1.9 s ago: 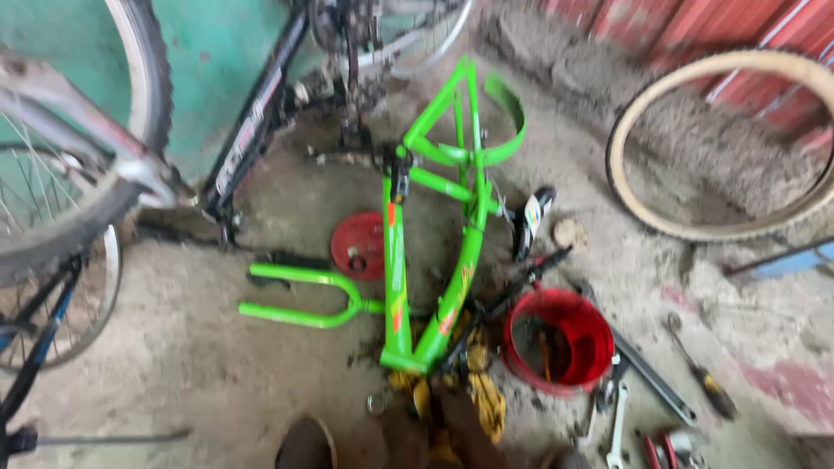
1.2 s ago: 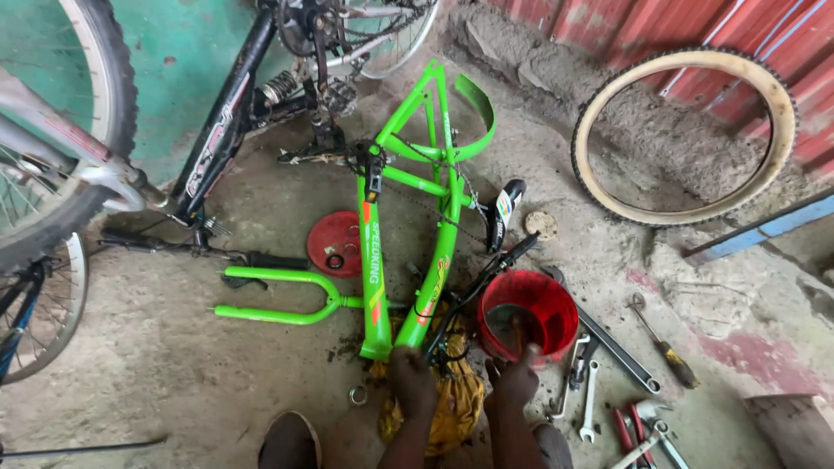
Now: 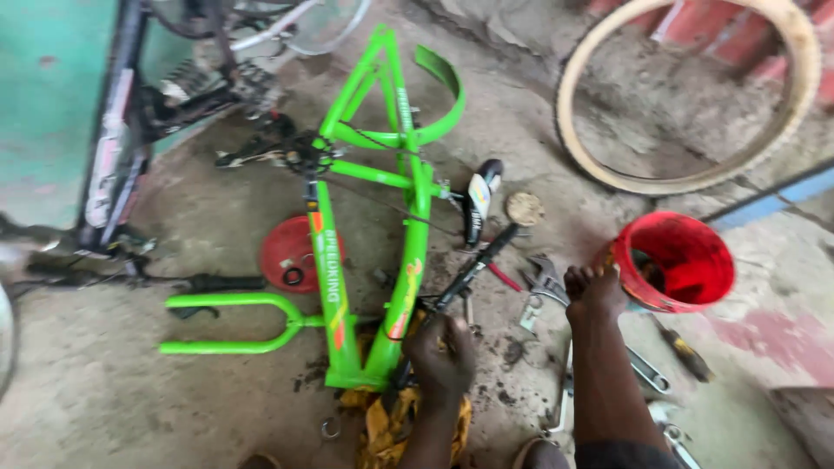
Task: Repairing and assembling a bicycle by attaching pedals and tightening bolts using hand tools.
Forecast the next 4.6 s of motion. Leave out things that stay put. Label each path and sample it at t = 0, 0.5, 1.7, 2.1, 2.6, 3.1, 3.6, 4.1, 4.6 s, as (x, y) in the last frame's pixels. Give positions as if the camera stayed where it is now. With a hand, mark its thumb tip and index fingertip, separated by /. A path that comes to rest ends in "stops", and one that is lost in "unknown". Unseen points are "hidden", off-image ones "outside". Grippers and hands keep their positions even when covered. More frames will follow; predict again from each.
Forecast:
red plastic bucket: (670, 263) (648, 278) stops
green bicycle frame with pedals: (371, 208) (368, 224) (425, 188) (378, 227) (377, 229) (450, 265) (359, 261) (335, 278) (320, 281)
left hand: (454, 318)/(461, 345) (350, 284)/(323, 283) (357, 338)/(340, 313) (317, 376)/(304, 356) (322, 374)/(303, 348) (371, 411)/(370, 397) (310, 382)/(295, 347) (297, 381)/(284, 348) (376, 281)/(352, 255)
right hand: (620, 265)/(603, 271) (334, 275)/(346, 271) (366, 245)/(370, 241) (289, 312)/(304, 307) (403, 291)/(398, 285) (508, 206)/(492, 215) (460, 247)/(434, 260) (478, 255)/(461, 239) (478, 219)/(466, 202)

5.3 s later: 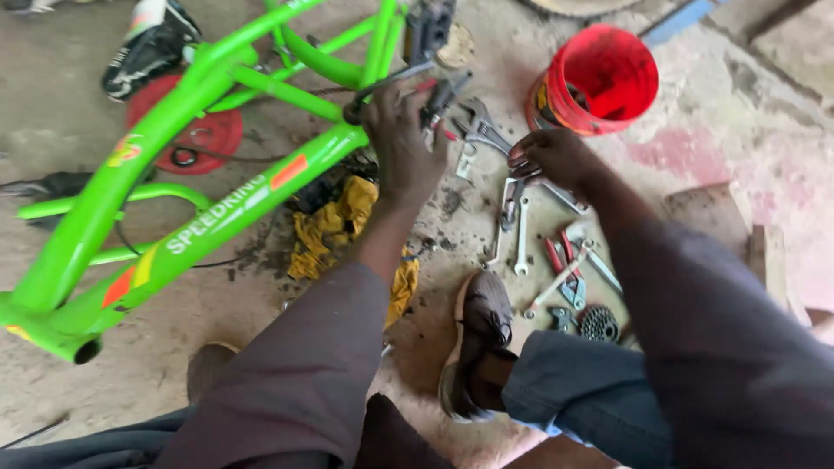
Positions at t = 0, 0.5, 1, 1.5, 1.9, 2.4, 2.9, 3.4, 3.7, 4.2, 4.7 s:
green bicycle frame with pedals: (235, 130) (258, 125) (261, 134) (248, 131) (249, 128) (239, 138) (245, 137) (237, 133) (240, 129) stops
silver combination wrench: (523, 234) (524, 243) (488, 194) (417, 94) (396, 90) (412, 94) (434, 130) (377, 95) (378, 104) (366, 125) (392, 109)
left hand: (441, 124)/(427, 95) (472, 241)/(471, 238) (409, 88)/(387, 63) (390, 51)/(397, 91) (381, 71)/(389, 96) (327, 85)/(354, 106) (333, 102)/(350, 124) (332, 85)/(341, 108) (389, 124)/(360, 99) (306, 84)/(326, 67) (340, 77)/(357, 80)
right hand: (532, 155)/(515, 157) (522, 269)/(545, 263) (508, 145)/(500, 155) (422, 111)/(391, 122) (396, 117)/(369, 133) (424, 125)/(415, 124) (422, 120)/(409, 119) (377, 120)/(372, 124) (376, 137)/(376, 142) (339, 167)/(338, 170) (377, 145)/(362, 162)

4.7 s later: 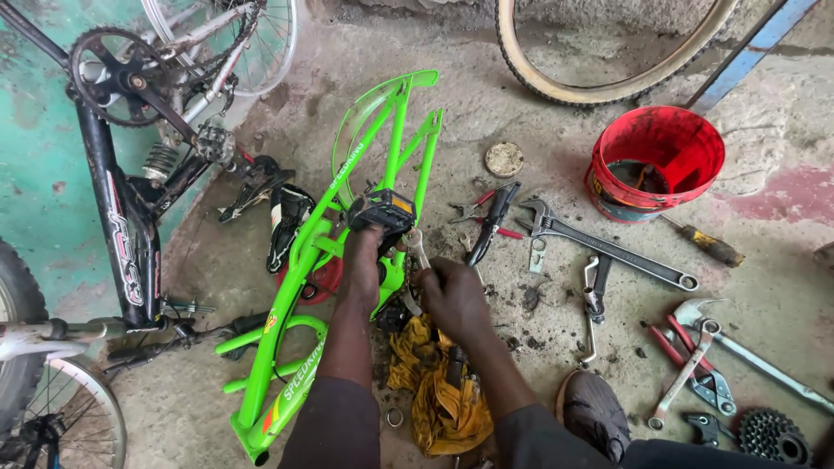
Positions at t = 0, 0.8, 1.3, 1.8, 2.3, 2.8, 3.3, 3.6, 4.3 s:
green bicycle frame with pedals: (328, 267) (319, 286) (315, 288) (307, 293) (320, 250) (286, 276) (289, 261) (307, 255) (357, 268)
silver combination wrench: (420, 255) (484, 296) (475, 340) (475, 340) (475, 340) (475, 340) (475, 340) hidden hidden
red lid with small metal rings: (310, 276) (310, 276) (310, 276) (310, 276) (310, 276) hidden hidden hidden (359, 288)
left hand: (386, 224)/(405, 219) (406, 244)/(401, 241) (413, 246)/(407, 238) (400, 239)/(391, 268) (260, 152)/(270, 157) (110, 250)/(161, 253) (123, 228)/(162, 244) (171, 195)/(221, 212) (329, 292)/(330, 298)
right hand: (426, 273)/(417, 289) (486, 291)/(490, 285) (424, 251)/(416, 249) (455, 285)/(447, 291) (397, 245)/(386, 235) (321, 240)/(321, 205) (324, 213)/(317, 211) (365, 194)/(353, 206) (347, 312)/(365, 301)

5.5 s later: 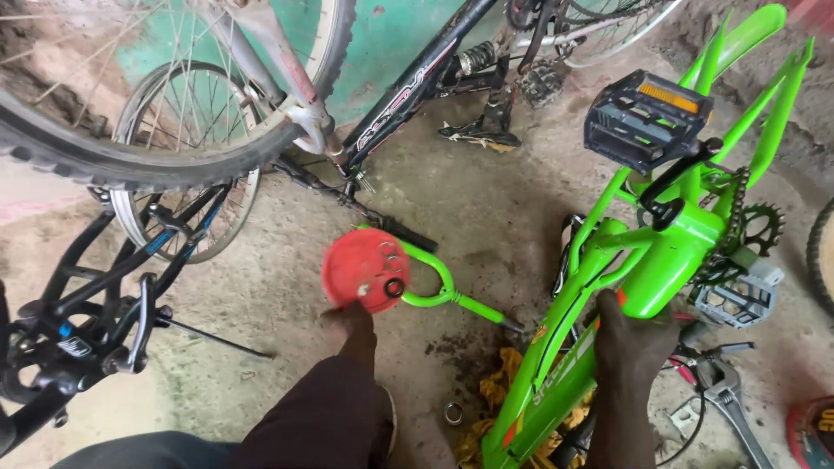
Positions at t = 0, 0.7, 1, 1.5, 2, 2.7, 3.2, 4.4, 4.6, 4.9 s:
green bicycle frame with pedals: (632, 280) (630, 241) (620, 234) (647, 239) (656, 242) (637, 240) (645, 251) (634, 254) (632, 256) (627, 258)
red lid with small metal rings: (366, 270) (328, 295) stops
left hand: (353, 303)/(342, 314) (369, 311)/(366, 316) (534, 207)/(526, 190) (646, 214)/(639, 208) (635, 259)/(640, 198) (555, 256)/(545, 227) (516, 194)/(484, 177) (564, 275)/(566, 237) (565, 266)/(563, 238) (572, 265)/(566, 236)
right hand: (607, 298)/(623, 300) (592, 271)/(619, 268) (572, 282)/(596, 277) (583, 291)/(600, 290) (597, 283)/(608, 285) (599, 275)/(613, 276) (600, 281)/(616, 281) (613, 296)/(636, 297) (768, 437)/(738, 412) outside

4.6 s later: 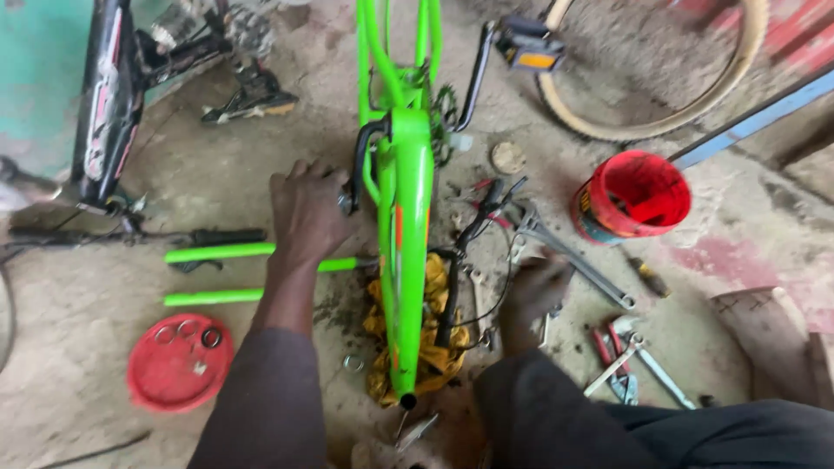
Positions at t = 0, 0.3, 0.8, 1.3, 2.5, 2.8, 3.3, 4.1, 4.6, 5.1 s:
green bicycle frame with pedals: (405, 176) (400, 180) (385, 167) (375, 170) (360, 177) (361, 156) (353, 154) (366, 169) (366, 174) (360, 178)
dirty yellow rag: (424, 332) (424, 332) (424, 332) (447, 322) (464, 314) (436, 316) (446, 336) (488, 315) (501, 319) (500, 320)
black handlebar with cables: (463, 248) (463, 248) (463, 248) (463, 248) (463, 248) (463, 248) (463, 248) (505, 261) (518, 266) (507, 243)
left hand: (357, 213)/(343, 188) (360, 210)/(341, 186) (346, 206)/(324, 186) (339, 208)/(325, 197) (391, 223)/(388, 222) (386, 202)/(384, 201) (380, 191)/(378, 195) (398, 215)/(392, 215) (394, 213)/(392, 217) (403, 217)/(388, 220)
right hand: (555, 261)/(533, 254) (503, 341)/(499, 350) (469, 343)/(480, 346) (495, 331)/(506, 333) (437, 338)/(433, 337) (419, 359)/(420, 356) (433, 401)/(431, 387) (439, 321)/(458, 334) (432, 324)/(449, 339) (347, 229)/(381, 201)

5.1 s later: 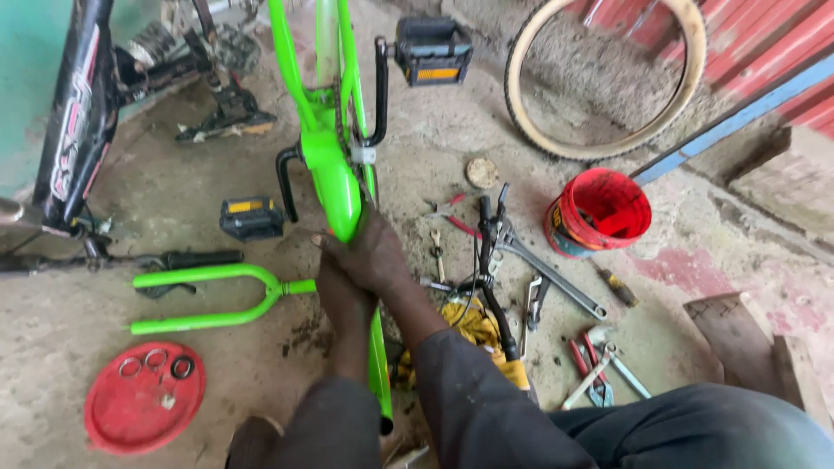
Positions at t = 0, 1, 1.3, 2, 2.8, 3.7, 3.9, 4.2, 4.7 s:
green bicycle frame with pedals: (335, 189) (351, 142) (355, 150) (355, 163) (349, 152) (338, 107) (337, 95) stops
left hand: (380, 228)/(364, 231) (399, 305)/(379, 302) (408, 266)/(384, 262) (301, 191)/(248, 150) (307, 125)/(318, 125) (389, 127)/(369, 70) (408, 136)/(403, 112) (405, 136)/(388, 152) (396, 124)/(397, 152)
right hand: (320, 241)/(356, 212) (336, 187)/(356, 194) (340, 188)/(367, 187) (352, 193)/(375, 185) (339, 199)/(364, 192) (340, 191)/(364, 188) (337, 191)/(362, 187) (335, 191)/(359, 183) (332, 191)/(356, 184)

